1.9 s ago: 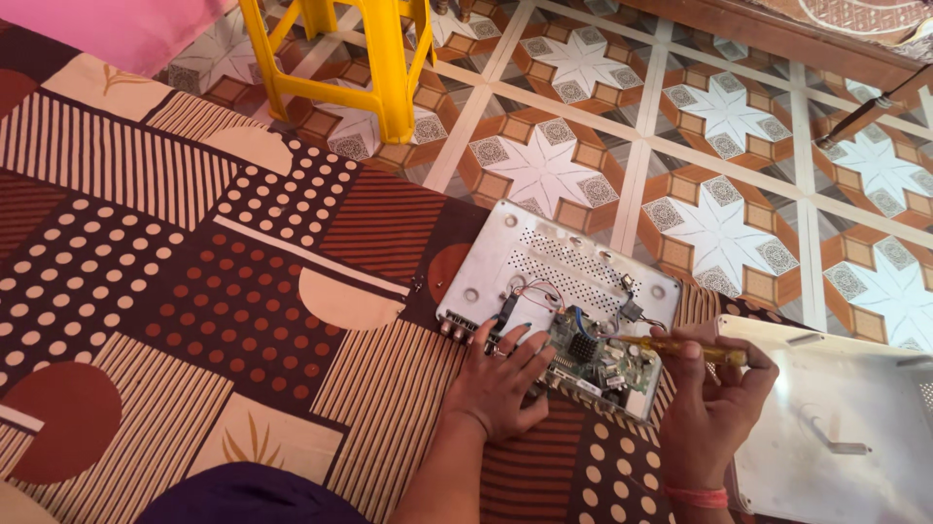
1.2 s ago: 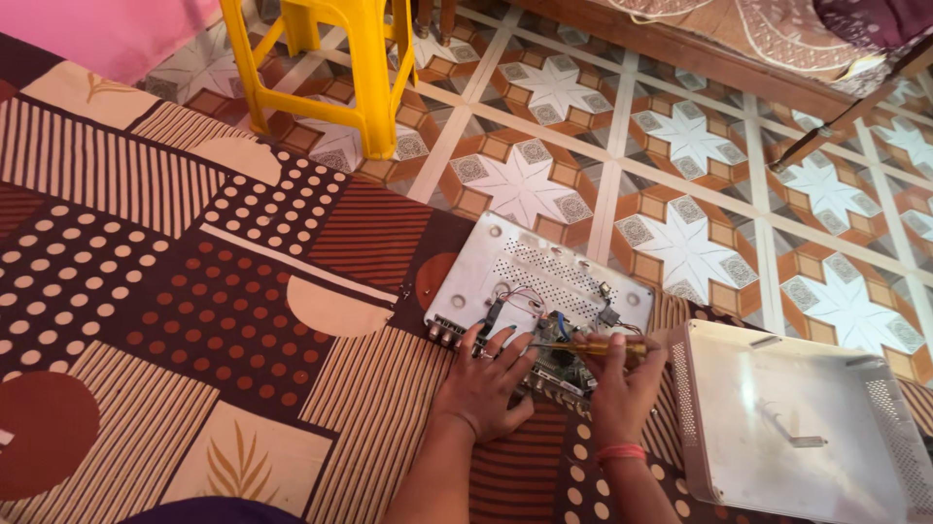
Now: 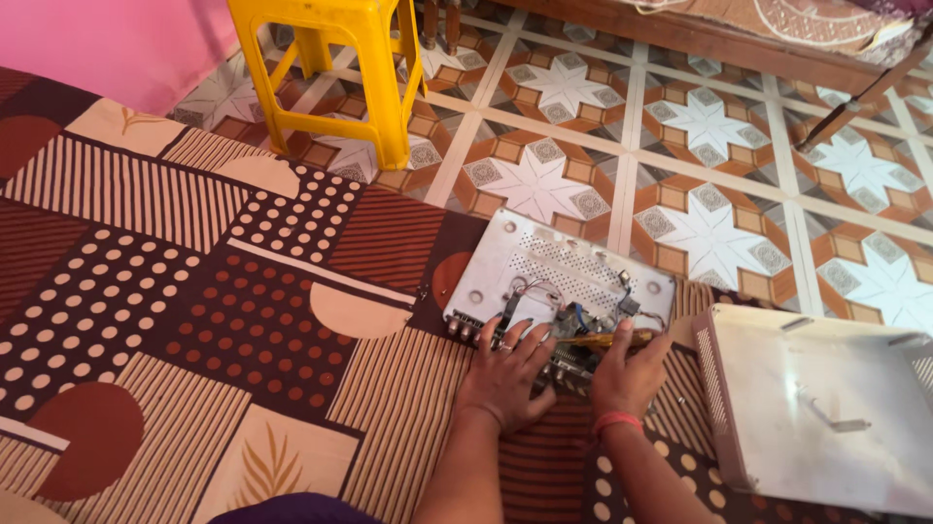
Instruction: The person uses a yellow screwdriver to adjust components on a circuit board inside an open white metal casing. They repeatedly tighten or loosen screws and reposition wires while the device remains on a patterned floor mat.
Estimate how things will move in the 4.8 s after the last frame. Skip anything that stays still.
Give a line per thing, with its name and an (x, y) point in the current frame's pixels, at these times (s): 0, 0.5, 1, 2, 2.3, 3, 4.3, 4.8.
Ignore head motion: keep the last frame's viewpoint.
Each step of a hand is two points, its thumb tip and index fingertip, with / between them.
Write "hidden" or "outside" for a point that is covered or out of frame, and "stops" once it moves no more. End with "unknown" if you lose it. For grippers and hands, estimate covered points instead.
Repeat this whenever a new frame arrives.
yellow screwdriver: (601, 339) (603, 342) (632, 293) (620, 277) (606, 281) (672, 256) (687, 278) (664, 262)
blue cable with black connector: (580, 316) (580, 316) (580, 316) (580, 316) (580, 316) (580, 316) (616, 303) (617, 269)
left hand: (551, 391)/(548, 340) (563, 393)/(542, 354) (590, 347)/(560, 310) (578, 343)/(557, 308) (582, 335)/(562, 307) (578, 339)/(577, 317) (575, 313)/(584, 272) (576, 312)/(582, 283)
right hand: (626, 323)/(646, 332) (623, 328)/(625, 333) (652, 277)/(659, 277) (609, 280)/(622, 260) (597, 286)/(609, 267) (668, 255)/(687, 239) (682, 272)/(698, 264) (665, 256)/(681, 251)

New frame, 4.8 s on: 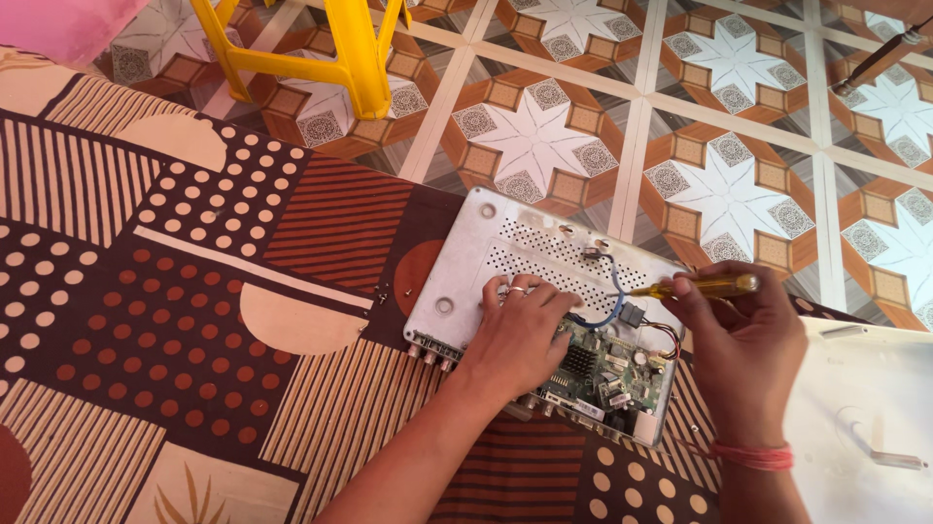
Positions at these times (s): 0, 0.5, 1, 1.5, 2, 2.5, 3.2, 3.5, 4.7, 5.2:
yellow screwdriver: (682, 290) (688, 282) (670, 291) (630, 304) (612, 307) (611, 306) (612, 308) (612, 310) (606, 306) (605, 306)
blue cable with black connector: (620, 298) (612, 279) (594, 269) (553, 251) stops
left hand: (566, 337)/(575, 301) (576, 335)/(594, 316) (553, 344)/(584, 294) (541, 327)/(553, 263) stops
right hand: (684, 283)/(706, 275) (686, 277)/(708, 268) (665, 292)/(686, 271) (623, 301)/(655, 279) (604, 307)/(623, 288) (601, 306)/(625, 290) (607, 311)/(625, 283) (621, 301)/(633, 289) (631, 289)/(656, 278) (635, 288)/(661, 281)

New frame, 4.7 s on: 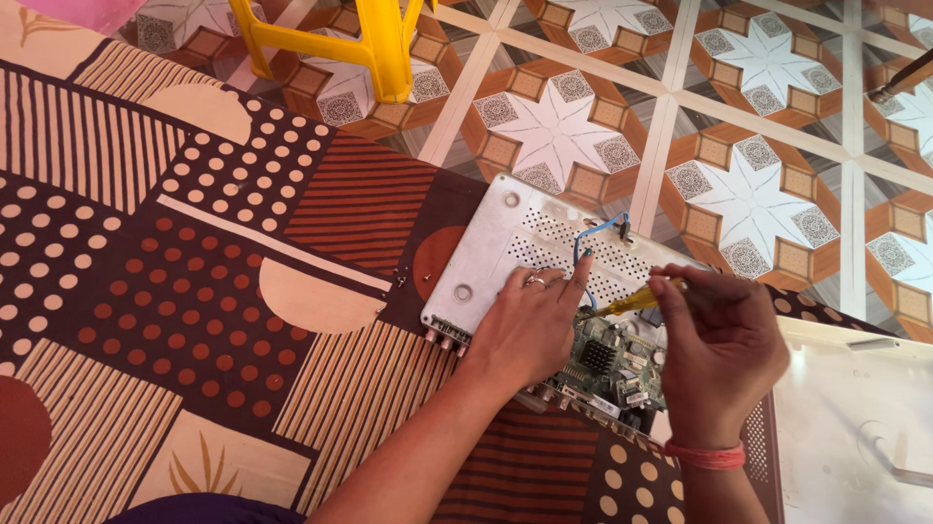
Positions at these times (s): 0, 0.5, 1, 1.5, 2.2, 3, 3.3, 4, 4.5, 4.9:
right hand: (662, 284)/(688, 274) (665, 284)/(693, 277) (664, 284)/(689, 278) (665, 283)/(688, 274) (667, 284)/(688, 268) (650, 289)/(685, 278) (648, 286)/(682, 270) (660, 281)/(691, 281) (655, 281)/(684, 272) (661, 284)/(653, 275)

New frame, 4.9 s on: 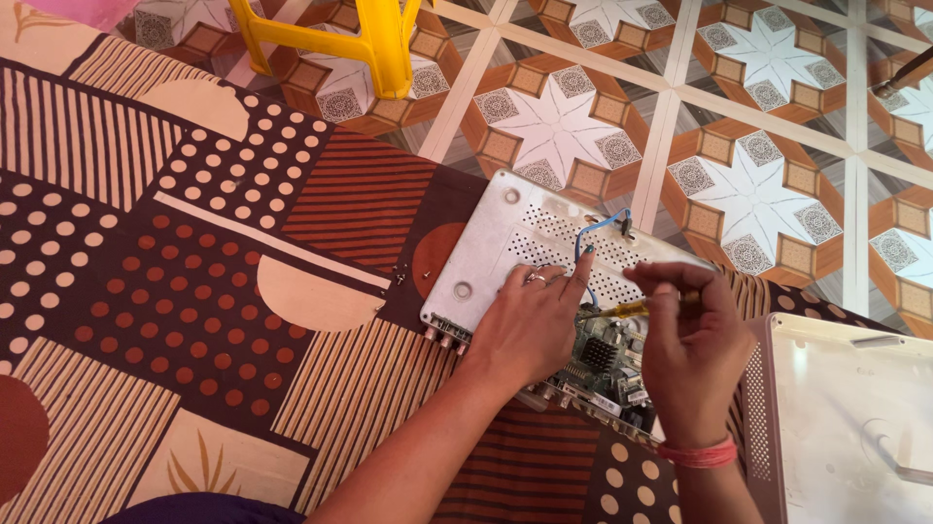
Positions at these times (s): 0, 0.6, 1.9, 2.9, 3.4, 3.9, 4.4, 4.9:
yellow screwdriver: (636, 307) (621, 312) (641, 284) (633, 292) (633, 292) (631, 293) (628, 292) (618, 300)
right hand: (662, 282)/(653, 273) (703, 275)/(670, 313) (653, 260)/(666, 253) (647, 280)/(656, 269) (646, 282)/(654, 271) (642, 282)/(651, 273) (639, 278)/(646, 265) (656, 279)/(644, 272)

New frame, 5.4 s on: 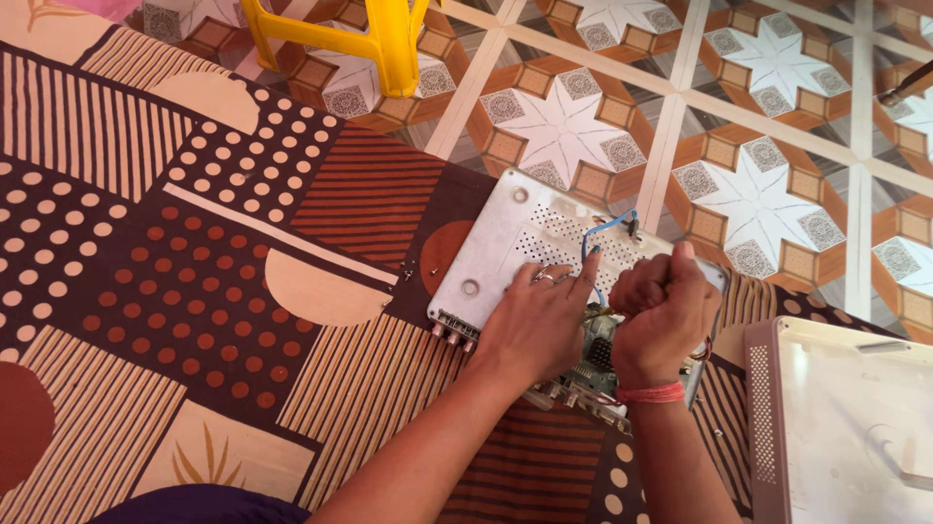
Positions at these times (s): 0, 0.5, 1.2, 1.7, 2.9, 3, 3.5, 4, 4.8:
yellow screwdriver: (624, 303) (632, 304) (664, 317) (675, 300) (657, 303) (655, 303) stops
right hand: (695, 250)/(665, 305) (692, 242)/(692, 297) (673, 297)/(699, 301) (680, 289)/(703, 289) (658, 292)/(680, 289) (654, 294)/(674, 289) (656, 292)/(678, 285) (654, 292)/(673, 285) (645, 291)/(668, 287)

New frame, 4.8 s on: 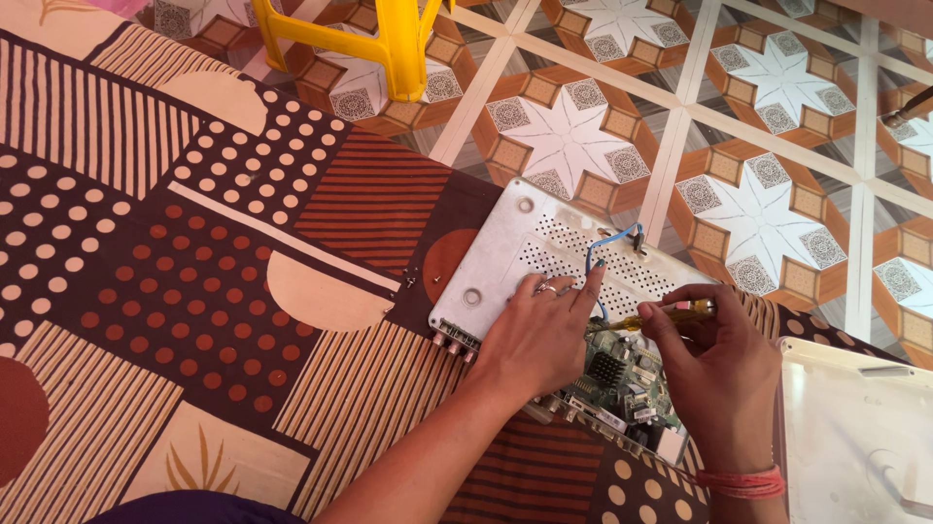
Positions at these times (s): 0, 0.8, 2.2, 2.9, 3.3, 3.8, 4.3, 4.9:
left hand: (572, 334)/(591, 265) (571, 335)/(589, 264) (572, 339)/(591, 265) (575, 313)/(599, 272) stops
right hand: (647, 309)/(671, 305) (650, 307)/(676, 304) (656, 294)/(654, 298) (673, 292)/(698, 302) (673, 298)/(682, 277) (683, 295)/(684, 260) (697, 295)/(705, 268) (655, 300)/(671, 275)

